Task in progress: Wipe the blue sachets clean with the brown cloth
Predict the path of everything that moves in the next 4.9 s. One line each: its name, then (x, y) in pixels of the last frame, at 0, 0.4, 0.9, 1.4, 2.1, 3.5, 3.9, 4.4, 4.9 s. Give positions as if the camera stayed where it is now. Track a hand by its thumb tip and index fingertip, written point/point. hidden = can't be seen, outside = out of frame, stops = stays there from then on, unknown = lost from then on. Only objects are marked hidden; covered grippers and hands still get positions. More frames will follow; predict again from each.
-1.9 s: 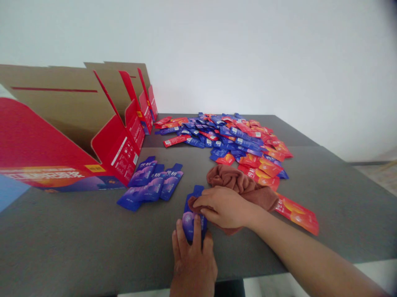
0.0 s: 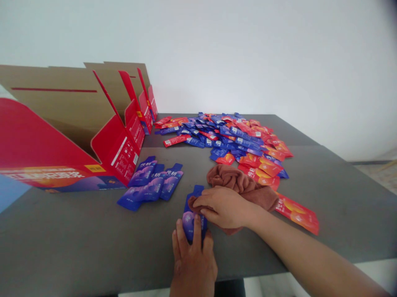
right hand: (203, 212)/(196, 211) (203, 212)/(197, 211) (202, 213)/(196, 211) (202, 212)/(196, 210) (204, 203)/(197, 203) (205, 213)/(197, 214) (204, 206)/(198, 207) (204, 211)/(198, 213) (204, 206)/(198, 207)

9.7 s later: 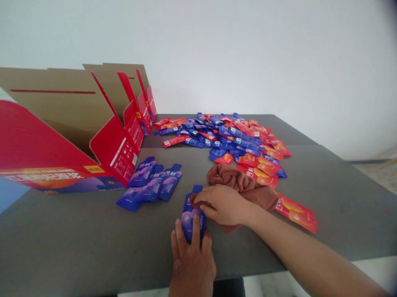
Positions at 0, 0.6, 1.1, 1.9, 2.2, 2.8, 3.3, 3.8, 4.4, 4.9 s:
right hand: (202, 207)/(196, 207) (202, 209)/(197, 211) (203, 214)/(196, 215) (202, 211)/(196, 212) (202, 205)/(196, 205) (202, 206)/(197, 206) (202, 214)/(195, 214) (202, 211)/(196, 211) (202, 206)/(196, 206) (202, 207)/(196, 205)

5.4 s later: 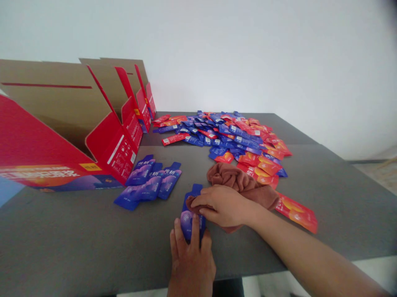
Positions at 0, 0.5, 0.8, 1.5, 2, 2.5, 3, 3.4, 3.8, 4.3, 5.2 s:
right hand: (201, 212)/(194, 211) (201, 210)/(194, 208) (200, 207)/(194, 204) (202, 208)/(196, 209) (202, 213)/(196, 214) (202, 205)/(196, 204) (202, 203)/(196, 203) (201, 205)/(195, 205) (202, 209)/(196, 209) (202, 201)/(198, 201) (201, 207)/(196, 206)

